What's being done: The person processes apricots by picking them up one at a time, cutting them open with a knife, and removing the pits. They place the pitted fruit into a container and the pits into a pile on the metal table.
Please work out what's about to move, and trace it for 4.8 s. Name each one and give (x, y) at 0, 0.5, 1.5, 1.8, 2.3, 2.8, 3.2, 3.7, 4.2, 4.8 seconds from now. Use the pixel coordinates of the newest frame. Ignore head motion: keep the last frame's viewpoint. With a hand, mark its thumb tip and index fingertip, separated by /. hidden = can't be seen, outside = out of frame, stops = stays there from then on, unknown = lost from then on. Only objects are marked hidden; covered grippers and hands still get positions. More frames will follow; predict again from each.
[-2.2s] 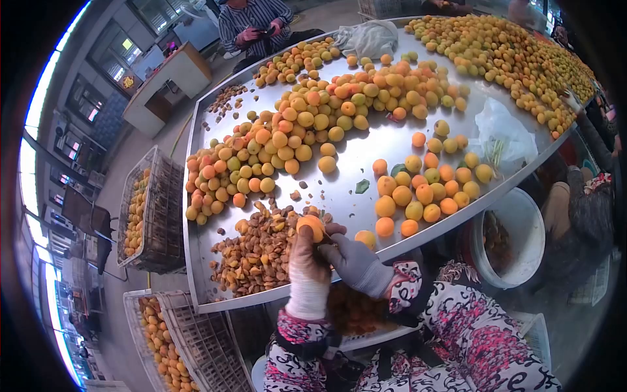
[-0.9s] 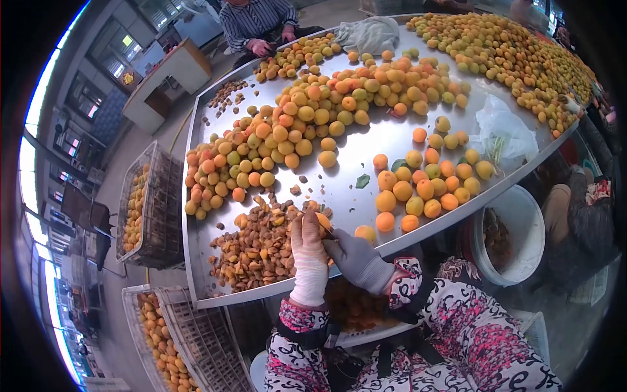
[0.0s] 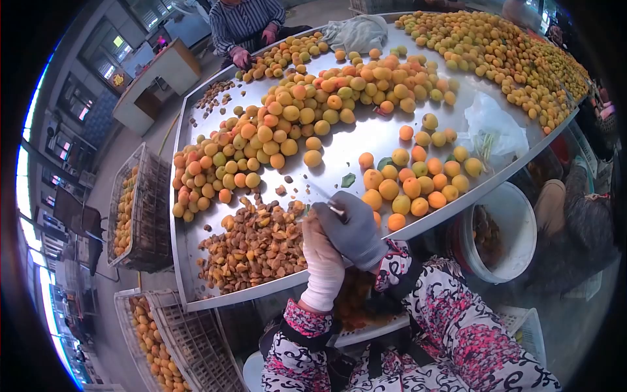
curved knife with red handle: (327, 199) (333, 197) (374, 161) (373, 176) (384, 159) (377, 160) (371, 160) (360, 158) (303, 244) (308, 211)
orange apricot: (303, 233) (302, 237) (331, 240) (341, 241) (340, 251) (343, 249) (345, 255) (337, 258) (321, 244) (305, 229)
left hand: (318, 224)/(325, 213) (276, 221)/(316, 222) (314, 227)/(339, 221) (323, 223)/(347, 227) (327, 228)/(348, 239) (331, 228)/(353, 234) (334, 230)/(354, 239) (332, 238)/(349, 238) (320, 228)/(335, 211) (286, 210)/(309, 211)
right hand: (320, 209)/(326, 208) (322, 192)/(320, 211) (348, 164)/(346, 180) (345, 178)/(346, 184) (364, 160)/(366, 194) (347, 167)/(354, 197) (349, 164)/(357, 195) (346, 159)/(353, 192) (279, 247)/(293, 244) (316, 223)/(325, 209)

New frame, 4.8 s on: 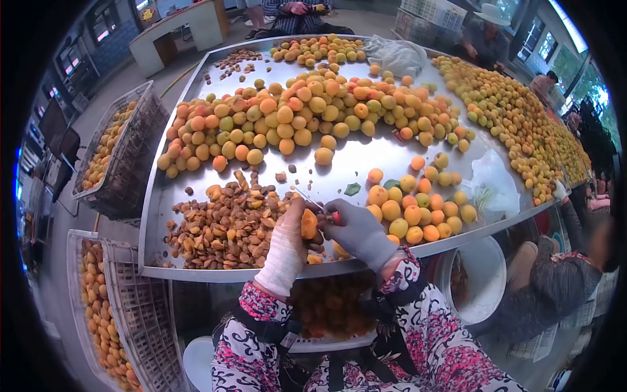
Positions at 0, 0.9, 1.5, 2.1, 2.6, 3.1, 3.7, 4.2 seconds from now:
curved knife with red handle: (315, 207) (338, 197) (347, 210) (335, 216) (349, 201) (359, 191) (337, 224) (328, 236)
yellow apricot: (341, 249) (326, 228) (315, 238) (315, 240) (312, 221) (330, 231) (295, 219) (301, 218)
left hand: (296, 198)/(316, 207) (335, 245)/(326, 207) (320, 233)/(335, 223) (322, 225)/(327, 227) (326, 229)/(313, 199) (338, 240)/(334, 212) (307, 232)/(305, 197) (308, 219)/(316, 202)
right hand: (322, 221)/(332, 209) (328, 213)/(328, 218) (351, 227)/(341, 231) (334, 227)/(337, 228) (345, 207)/(337, 213) (342, 208)/(344, 206) (342, 238)/(343, 236) (324, 251)/(326, 244)

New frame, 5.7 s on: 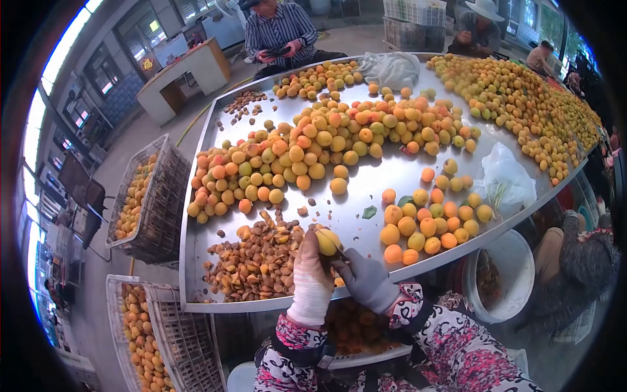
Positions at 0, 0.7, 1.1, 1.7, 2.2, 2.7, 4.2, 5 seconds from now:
curved knife with red handle: (342, 255) (350, 240) (365, 219) (359, 226) (380, 212) (413, 198) (420, 201) (377, 224)
yellow apricot: (326, 242) (312, 243) (354, 254) (341, 256) (331, 260) (359, 267) (360, 272) (346, 257)
left hand: (307, 234)/(323, 231) (307, 236)/(308, 230) (369, 257)/(347, 237) (319, 239)/(346, 243) (314, 243)/(341, 246) (347, 246)/(365, 252) (355, 259)/(360, 257) (342, 235)/(358, 242)
right hand: (337, 265)/(344, 259) (343, 246)/(340, 255) (353, 228)/(350, 233) (347, 241)/(355, 240) (369, 219)/(366, 239) (388, 205)/(387, 214) (390, 205)/(387, 228) (361, 223)/(365, 227)

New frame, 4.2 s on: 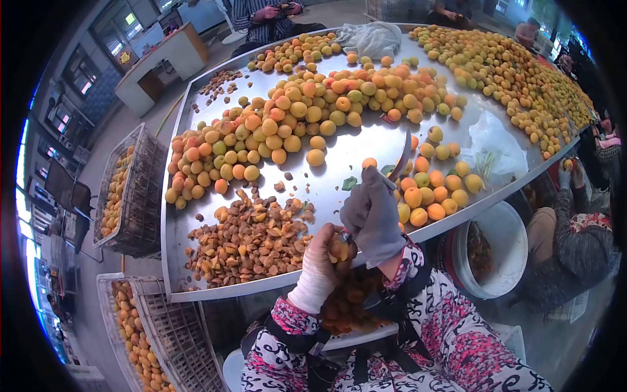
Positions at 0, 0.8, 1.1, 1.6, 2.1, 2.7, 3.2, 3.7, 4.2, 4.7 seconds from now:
curved knife with red handle: (400, 167) (352, 194) (316, 223) (342, 231) (333, 210) (358, 226) (353, 183) (342, 192) (334, 232) (328, 227)
yellow apricot: (339, 249) (324, 233) (311, 231) (291, 229) hidden hidden hidden hidden hidden hidden
orange apricot: hidden hidden hidden hidden hidden hidden (338, 222) (329, 228) (298, 224) (308, 216)
left hand: (333, 235)/(338, 233) (318, 209)/(336, 215) (307, 208)/(324, 207) (276, 209)/(295, 210) (306, 230)/(314, 227) (352, 262)/(358, 253) (342, 234)/(336, 209) (337, 240)/(324, 206) (304, 236)/(299, 206) (299, 216)/(316, 206)
right hand: (365, 173)/(364, 199) (333, 194)/(339, 198) (318, 233)/(325, 221) (340, 235)/(342, 225) (334, 232)/(342, 225) (373, 237)/(374, 227) (347, 214)/(343, 211) (340, 211)/(338, 216) (339, 249)/(344, 244) (326, 245)/(329, 234)

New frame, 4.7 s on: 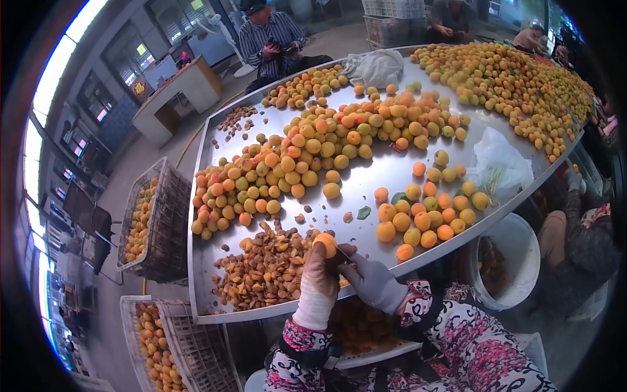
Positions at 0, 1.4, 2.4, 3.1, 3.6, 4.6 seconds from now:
curved knife with red handle: (344, 254) (358, 219) (391, 200) (392, 200) (347, 250) (351, 255)
orange apricot: (325, 245) (332, 260) (363, 271) (352, 262) (329, 262) hidden
yellow-orange apricot: (386, 231) (386, 231) (386, 231) (386, 231) (386, 231) (343, 253)
left hand: (318, 245)/(333, 236) (330, 258)/(338, 248) (351, 253)/(367, 257) (341, 248)/(357, 249) (322, 246)/(332, 246) (338, 254)/(345, 242)
right hand: (343, 269)/(345, 260) (352, 247)/(363, 231) (368, 209)/(365, 214) (379, 203)/(374, 222) (341, 261)/(340, 252) (344, 268)/(344, 233)

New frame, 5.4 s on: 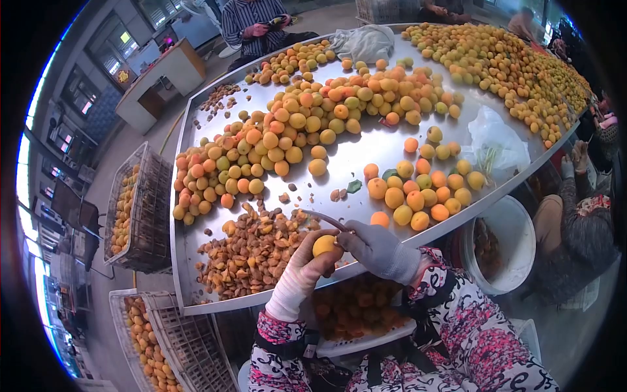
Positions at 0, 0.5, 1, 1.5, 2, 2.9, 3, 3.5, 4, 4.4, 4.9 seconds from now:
curved knife with red handle: (338, 225) (335, 229) (328, 232) (322, 235) (325, 243) (324, 240) (328, 239) (327, 243) (340, 206) (348, 197) (341, 193)
yellow-orange apricot: (326, 248) (326, 255) (307, 249) (297, 232) (305, 232) (307, 226) (309, 225) (312, 233) (336, 242) (336, 232) (338, 233)
left hand: (333, 255)/(333, 234) (321, 256)/(334, 244) (318, 250)/(311, 229) (289, 239)/(297, 214) (293, 231)/(313, 219) (296, 227)/(320, 221) (297, 226)/(318, 220) (297, 224)/(314, 222) (343, 240)/(322, 221) (339, 231)/(334, 223) (336, 234)/(343, 230)
right hand: (341, 239)/(341, 237) (338, 241)/(335, 240) (343, 228)/(354, 225) (330, 252)/(338, 247) (322, 255)/(326, 246) (322, 254)/(327, 246) (325, 252)/(329, 244) (325, 254)/(329, 241) (338, 217)/(333, 223) (338, 207)/(336, 211) (331, 203)/(336, 210)

